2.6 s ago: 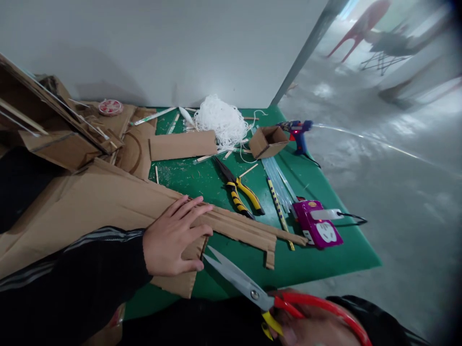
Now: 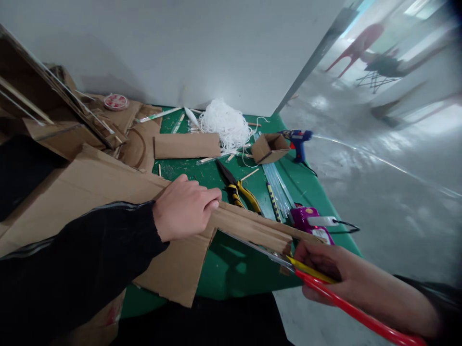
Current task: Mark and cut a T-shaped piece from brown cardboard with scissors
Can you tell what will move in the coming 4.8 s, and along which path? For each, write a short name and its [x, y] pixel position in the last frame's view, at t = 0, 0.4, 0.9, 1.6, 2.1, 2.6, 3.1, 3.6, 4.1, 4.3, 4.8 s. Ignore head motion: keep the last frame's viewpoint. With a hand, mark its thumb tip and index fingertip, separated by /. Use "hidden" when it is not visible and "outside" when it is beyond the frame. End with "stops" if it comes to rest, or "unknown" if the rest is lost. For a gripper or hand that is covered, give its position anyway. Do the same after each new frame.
scissors with red and yellow handles: [295, 269] [294, 270] [289, 266] [289, 269] [292, 272] [286, 286] [238, 239] [234, 243] stops
large notched brown cardboard sheet: [146, 204] [144, 205] [144, 203] [144, 203] [141, 203] [151, 232] [163, 229] [165, 214] [141, 209] [138, 218] [138, 218]
left hand: [216, 200]/[213, 207] [212, 200]/[210, 207] [214, 200]/[211, 207] [213, 201]/[211, 208] [211, 197]/[208, 204] [205, 182]/[203, 187] [214, 171]/[212, 177] [211, 156]/[211, 160] [232, 225]/[251, 211] [212, 216]/[214, 216] outside
right hand: [294, 286]/[295, 273] [295, 287]/[292, 271] [290, 280]/[290, 268] [289, 286]/[293, 275] [293, 290]/[303, 282] [294, 299]/[292, 284] [238, 234]/[231, 214] [234, 244]/[237, 254] [234, 215]/[232, 225] [224, 213]/[218, 217] [215, 208]/[215, 222]

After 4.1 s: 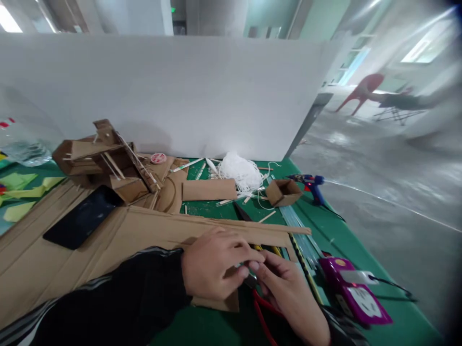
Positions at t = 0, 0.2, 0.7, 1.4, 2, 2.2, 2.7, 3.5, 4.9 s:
large notched brown cardboard sheet: [177, 246] [174, 254] [174, 254] [174, 254] [174, 254] [174, 254] [174, 254] [191, 253] [184, 254]
cardboard model with wooden sticks: [108, 165] [108, 165] [108, 165] [126, 159] [127, 158] [127, 157] [122, 157] stops
left hand: [248, 268]/[263, 256] [230, 257]/[232, 257] [75, 185]/[75, 182] [145, 171]/[144, 169] [98, 148]/[96, 147] [116, 152]/[111, 147] [152, 220]/[156, 215] [204, 219]/[196, 222] [204, 220]/[198, 222]
right hand: [249, 258]/[249, 270] [240, 256]/[236, 260] [233, 251]/[234, 266] [229, 252]/[231, 268] [230, 252]/[232, 269] [231, 252]/[234, 270] [250, 260]/[247, 256] [243, 271]/[242, 269] unknown

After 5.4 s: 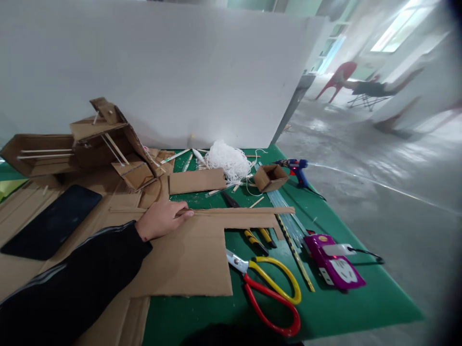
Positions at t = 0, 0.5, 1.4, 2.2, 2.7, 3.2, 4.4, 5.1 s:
large notched brown cardboard sheet: [173, 249] [170, 247] [172, 246] [170, 249] [165, 234] stops
rectangular cardboard piece with one printed side: [197, 181] [197, 181] [197, 181] [189, 180] [190, 282] [183, 273] [185, 260] [185, 262]
left hand: [192, 212]/[186, 215] [159, 193]/[164, 193] [156, 206]/[145, 212] [155, 205]/[150, 213] [155, 205]/[147, 214] [155, 206]/[146, 215] [144, 281]/[162, 274] [156, 280]/[169, 277]

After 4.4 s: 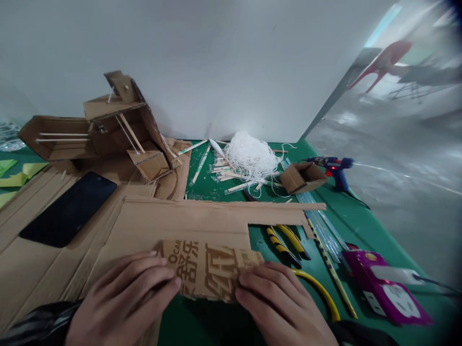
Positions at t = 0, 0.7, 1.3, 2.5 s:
left hand: [163, 292]/[181, 282] [175, 288]/[188, 285] [170, 289]/[187, 285] [167, 293]/[185, 287]
right hand: [250, 303]/[234, 297] [237, 288]/[227, 269] [247, 290]/[237, 253] [313, 265]/[308, 257]

